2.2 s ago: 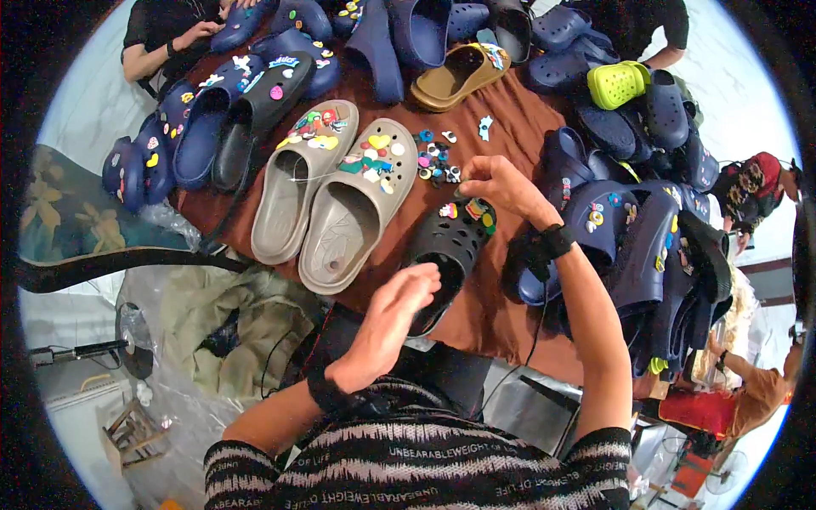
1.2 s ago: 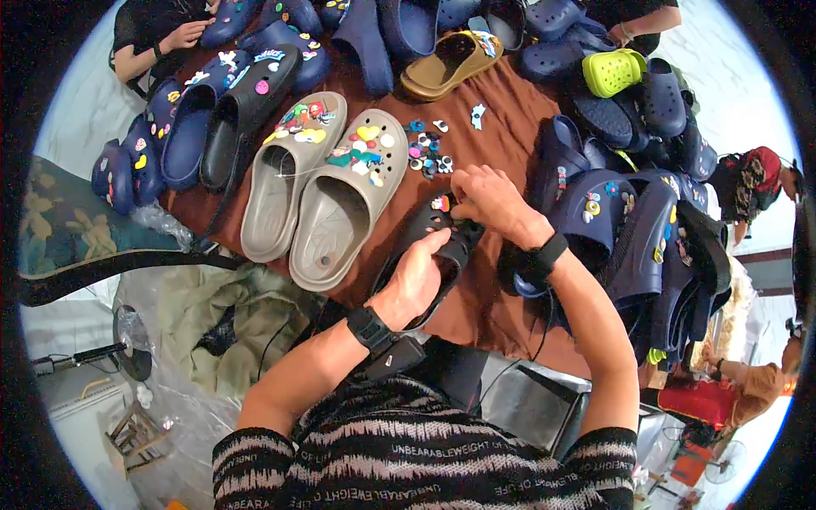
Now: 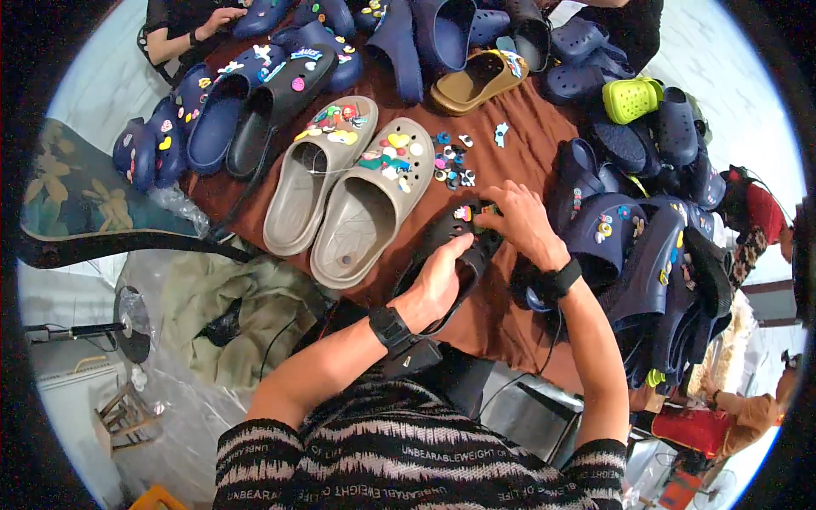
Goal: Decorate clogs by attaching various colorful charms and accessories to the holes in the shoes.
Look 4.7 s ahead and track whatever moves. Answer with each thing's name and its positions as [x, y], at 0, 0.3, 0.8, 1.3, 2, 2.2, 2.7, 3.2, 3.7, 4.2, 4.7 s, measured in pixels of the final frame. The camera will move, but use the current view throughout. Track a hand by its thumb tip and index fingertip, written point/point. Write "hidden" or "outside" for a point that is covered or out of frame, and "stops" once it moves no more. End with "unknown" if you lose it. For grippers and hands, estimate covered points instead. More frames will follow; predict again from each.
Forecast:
black clog: [456, 252] [456, 254] [447, 266] [447, 266] [447, 266] [452, 255] [447, 252] [447, 254] [454, 254] [441, 268] [441, 268]
small white and yellow-green charm: [404, 185] [404, 185] [400, 181] [447, 203] [510, 237] [496, 244] [489, 239] stops
left hand: [467, 233]/[479, 229] [444, 258]/[458, 259] [390, 187]/[400, 180] [382, 191]/[395, 180] [435, 275]/[449, 276] [463, 268]/[472, 271] [473, 247]/[485, 246] [477, 251]/[486, 246] [456, 273]/[470, 273] [382, 171]/[390, 166] [384, 173]/[393, 168]
right hand: [480, 220]/[485, 197] [448, 183]/[449, 172] [409, 193]/[401, 174] [409, 199]/[395, 188] [511, 240]/[516, 247] [495, 244]/[497, 253] [490, 240]/[495, 255] [487, 237]/[495, 255] [445, 167]/[444, 159] [408, 170]/[394, 154] [403, 167]/[393, 158]

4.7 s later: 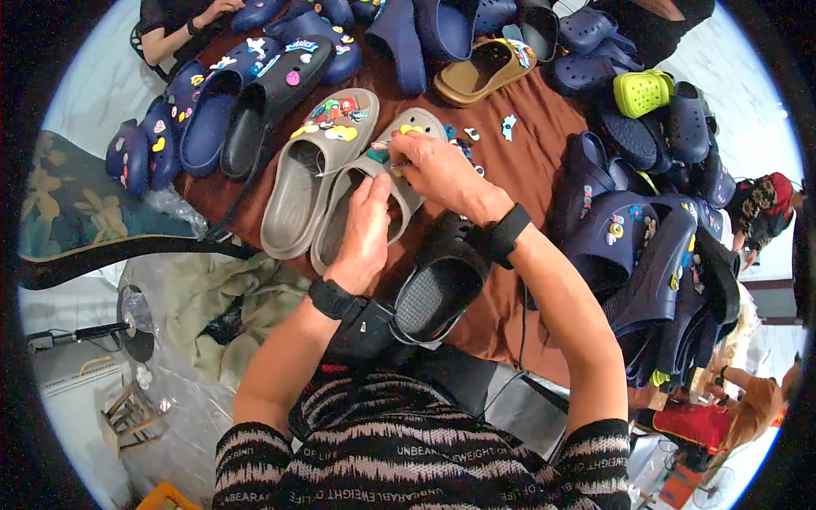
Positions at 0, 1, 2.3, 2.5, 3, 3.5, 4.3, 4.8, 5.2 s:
black clog: [444, 273] [444, 273] [455, 257] [458, 257] [451, 268] [451, 268] [451, 268] [451, 268] [456, 253]
cream oval charm: [396, 168] [505, 232] [491, 265] stops
long teal green charm: [393, 154] [393, 154] [393, 154] [393, 154] [394, 151] [396, 150] [409, 145] [511, 221] [502, 235]
left hand: [386, 170]/[396, 165] [415, 255]/[432, 248] [480, 272]/[485, 271] [468, 278]/[477, 281] [390, 180]/[390, 170] [382, 174]/[394, 161] [383, 173]/[394, 161] [445, 284]/[458, 278] [488, 261]/[496, 262]
right hand: [406, 164]/[396, 154] [507, 225]/[511, 229] [491, 248]/[508, 252] [469, 205]/[478, 200] [412, 157]/[399, 139] [396, 162]/[397, 139] [416, 134]/[414, 144] [523, 218]/[521, 223] [503, 255]/[511, 260]

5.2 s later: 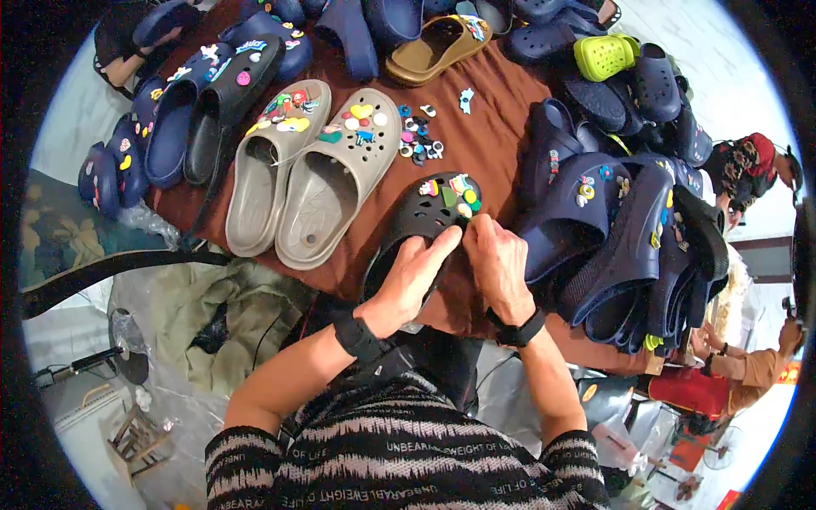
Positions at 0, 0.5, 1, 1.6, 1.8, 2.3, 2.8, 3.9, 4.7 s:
black clog: [421, 231] [420, 231] [422, 230] [412, 250] stops
long teal green charm: [465, 207] [458, 224] [458, 225] [465, 227] stops
blue charm: [365, 136] [365, 136] [365, 136] [365, 136] [365, 136] [402, 129] [441, 123] hidden [447, 179]
left hand: [452, 235]/[463, 236] [448, 237]/[457, 237] [444, 223]/[462, 238] [370, 228]/[383, 222] [340, 178]/[344, 168] [361, 188]/[355, 152] [365, 184]/[352, 145] [365, 183]/[354, 144] [400, 189]/[400, 165]
right hand: [470, 228]/[479, 232] [465, 238]/[464, 230] [461, 236]/[465, 234] [429, 169]/[435, 163] [390, 145]/[383, 134] [377, 141]/[359, 130] [440, 136]/[449, 139] [451, 217]/[464, 215] [453, 170]/[462, 168]

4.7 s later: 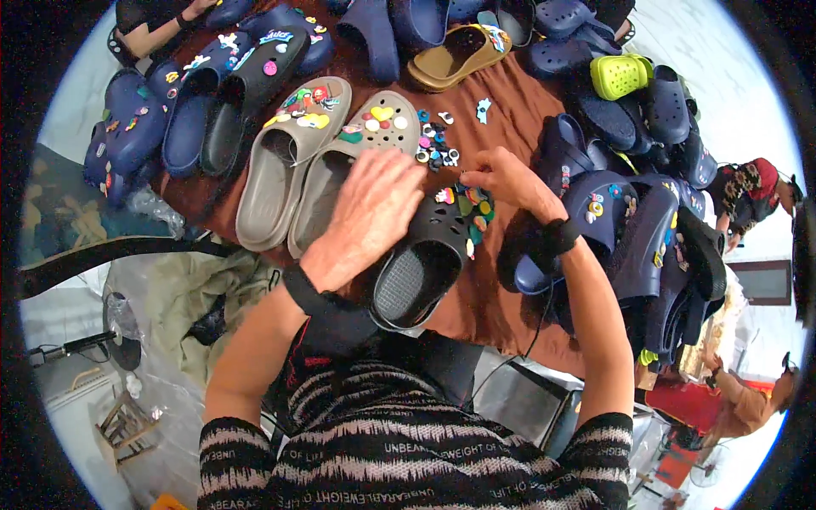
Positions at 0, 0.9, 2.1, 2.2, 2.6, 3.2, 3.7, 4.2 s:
left hand: [414, 194]/[415, 170] [439, 201]/[437, 192] [448, 206]/[444, 193] [449, 209]/[444, 195] [444, 196]/[444, 183] [449, 207]/[452, 189] [399, 191]/[398, 169] [386, 204]/[390, 178]
right hand: [465, 178]/[473, 176] [459, 188]/[455, 175] [452, 190]/[456, 177] [452, 193]/[455, 181] [476, 167]/[478, 172] [476, 184]/[478, 169] [398, 117]/[393, 107] [382, 115]/[373, 109]

